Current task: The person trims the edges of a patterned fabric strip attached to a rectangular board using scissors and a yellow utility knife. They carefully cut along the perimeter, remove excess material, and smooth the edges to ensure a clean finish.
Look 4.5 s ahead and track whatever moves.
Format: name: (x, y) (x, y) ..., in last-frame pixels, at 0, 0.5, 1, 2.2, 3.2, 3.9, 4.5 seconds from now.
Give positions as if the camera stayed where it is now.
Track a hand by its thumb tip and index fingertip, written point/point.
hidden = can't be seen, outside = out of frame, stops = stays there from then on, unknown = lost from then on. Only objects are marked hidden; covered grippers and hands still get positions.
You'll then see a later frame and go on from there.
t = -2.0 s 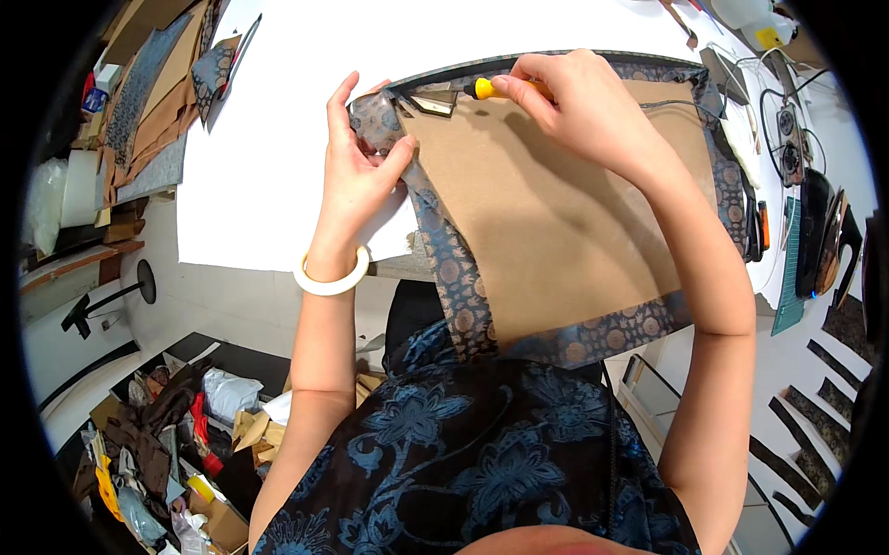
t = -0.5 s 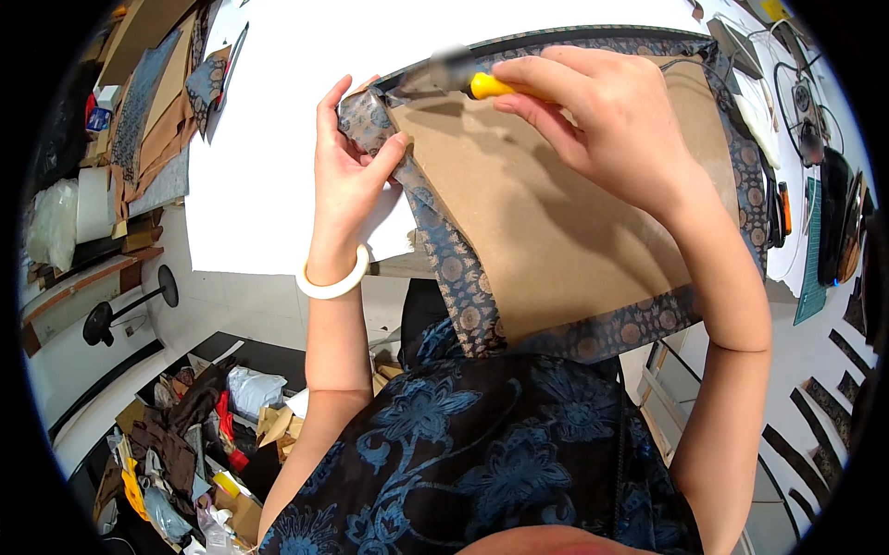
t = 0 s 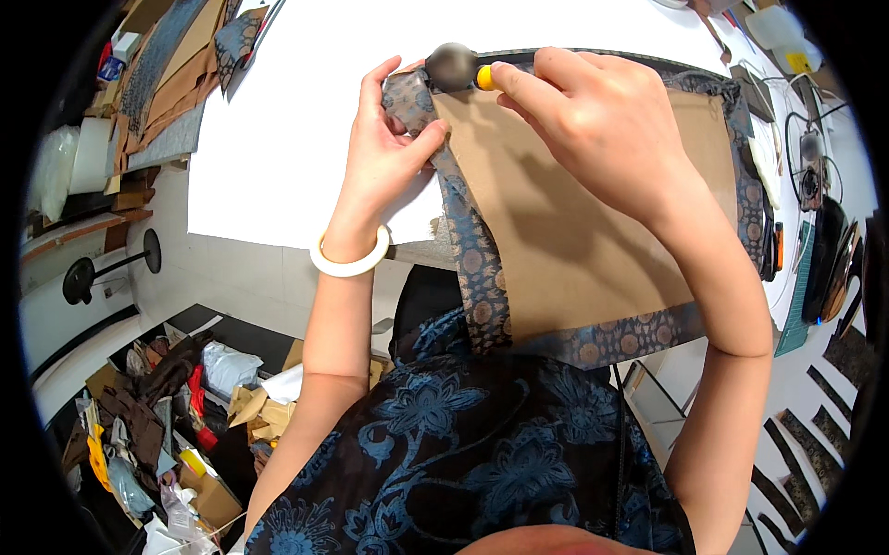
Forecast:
mini iron with yellow handle: (486, 78) (473, 78) (509, 74) (484, 70) (550, 62) (527, 83) (488, 24)
right hand: (536, 103)/(533, 89) (523, 105)/(523, 92) (542, 100)/(533, 71) (528, 109)/(532, 91) (570, 80)/(574, 56) (542, 80)/(558, 75) (463, 81)/(486, 40)

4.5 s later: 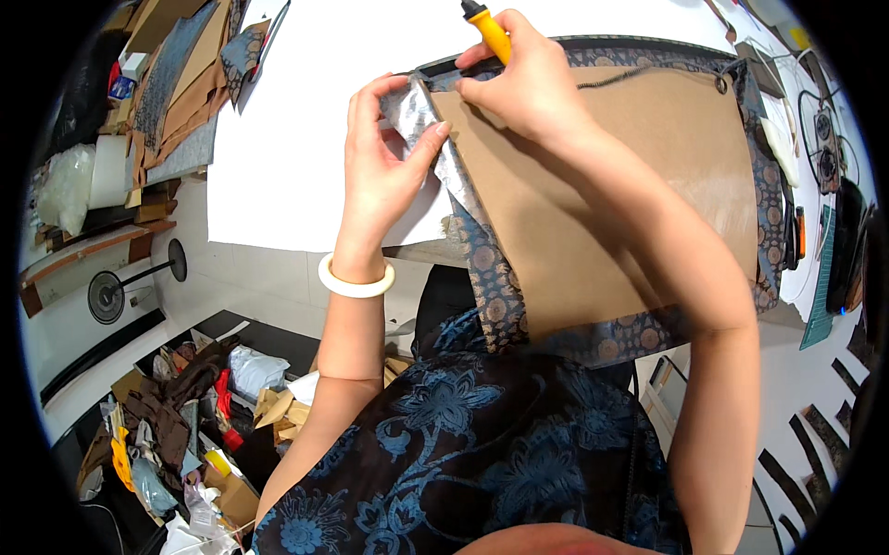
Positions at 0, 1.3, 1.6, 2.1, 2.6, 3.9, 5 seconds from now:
brown board with patterned fabric edges: (604, 197) (619, 186) (623, 185) (623, 187) (625, 189) (607, 186) (605, 187)
mini iron with yellow handle: (482, 21) (446, 51) (437, 60) (456, 53) (442, 53) (487, 32) (473, 42)
left hand: (443, 127)/(405, 82) (451, 130)/(408, 91) (450, 130)/(419, 88) (447, 127)/(425, 82) (446, 125)/(428, 84) (425, 81)/(421, 75) (431, 96)/(421, 76)
right hand: (464, 79)/(483, 37) (439, 76)/(452, 50) (439, 79)/(449, 53) (445, 88)/(464, 56) (441, 78)/(451, 50) (481, 63)/(492, 46) (486, 73)/(477, 56)

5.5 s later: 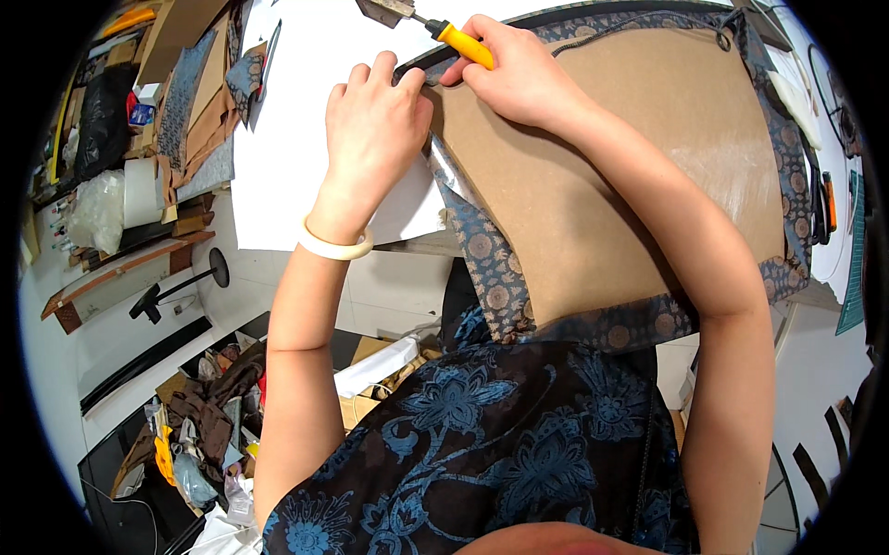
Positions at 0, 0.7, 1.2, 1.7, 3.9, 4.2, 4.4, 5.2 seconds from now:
brown board with patterned fabric edges: (618, 166) (617, 167) (644, 161) (614, 156) outside outside outside outside
mini iron with yellow handle: (450, 35) hidden hidden (809, 130) hidden hidden hidden hidden
left hand: (414, 99)/(409, 80) outside (494, 70)/(467, 71) (431, 78)/(399, 61) (432, 196)/(392, 133) (432, 190)/(381, 126) (415, 195)/(355, 134) (441, 197)/(337, 146)

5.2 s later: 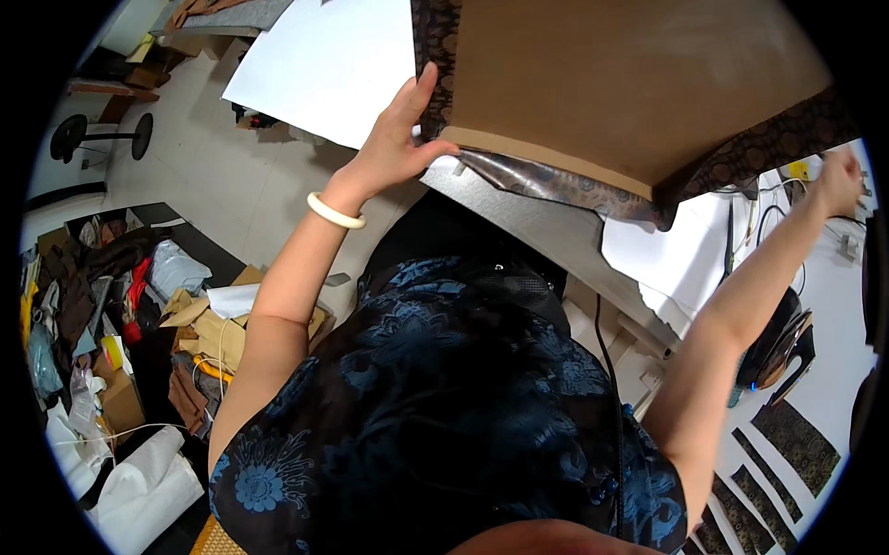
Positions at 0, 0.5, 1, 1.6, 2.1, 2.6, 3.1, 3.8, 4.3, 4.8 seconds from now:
brown board with patterned fabric edges: (618, 62) (609, 72) (605, 76) (596, 89) (595, 92) (590, 96) (587, 100) stops
left hand: (457, 153)/(432, 62) (455, 138)/(444, 55) (441, 132)/(450, 60) (449, 132)/(434, 54) (448, 134)/(431, 53) (451, 132)/(437, 56) (443, 137)/(437, 62) stops
right hand: (817, 120)/(819, 125) (451, 132)/(465, 130) (446, 136)/(454, 136) (441, 131)/(449, 129) (446, 134)/(453, 129) (445, 128)/(445, 123) (442, 127)/(445, 124) (455, 165)/(442, 142) (464, 167)/(446, 136) (463, 166)/(441, 140)

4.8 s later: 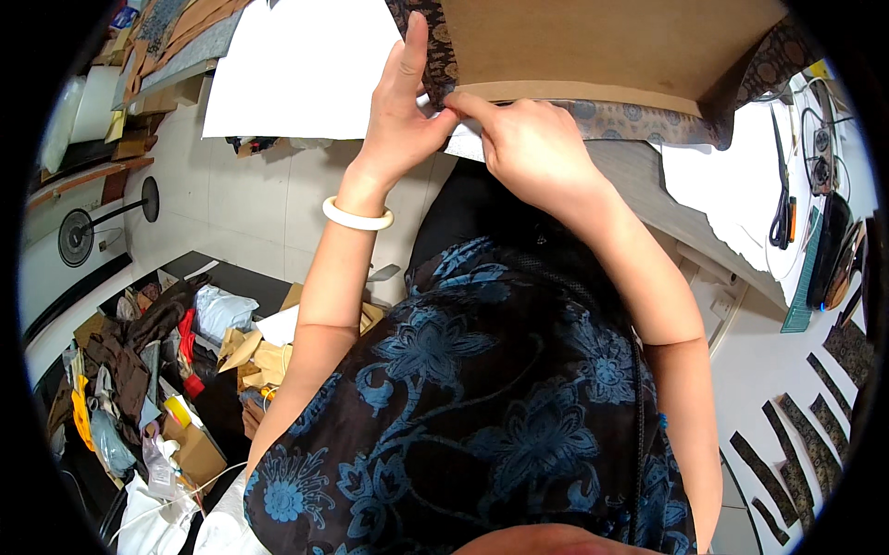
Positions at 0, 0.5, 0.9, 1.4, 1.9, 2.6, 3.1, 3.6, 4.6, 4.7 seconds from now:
brown board with patterned fabric edges: (604, 22) (609, 16) (611, 3) outside outside outside outside outside outside outside
mini iron with yellow handle: hidden hidden hidden hidden hidden hidden (553, 97) (486, 136) (505, 115) (506, 118)
left hand: (459, 99)/(408, 12) (467, 102)/(421, 16) (481, 107)/(396, 17) (410, 53)/outside (279, 6)/outside outside outside outside outside outside

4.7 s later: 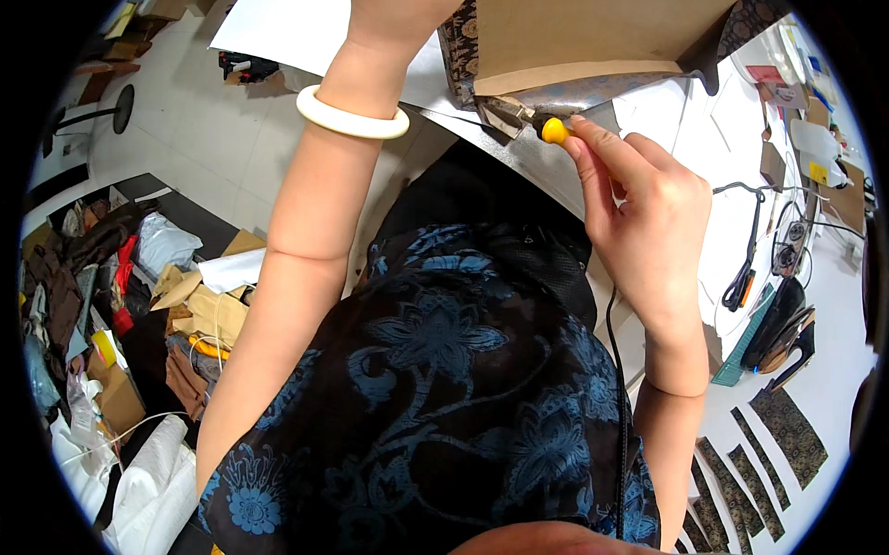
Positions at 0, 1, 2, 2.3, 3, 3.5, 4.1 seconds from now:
brown board with patterned fabric edges: (590, 19) (556, 24) (570, 25) (562, 48) (482, 95) (516, 109) (491, 100)
mini iron with yellow handle: (554, 130) (577, 63) (701, 107) (683, 124) (657, 188) (671, 191) (671, 187)
right hand: (576, 144)/(586, 137) (615, 63)/(606, 56) (661, 114)/(659, 121) (613, 103)/(649, 122) (618, 179)/(642, 187) (628, 181)/(655, 189) (625, 180)/(656, 188)

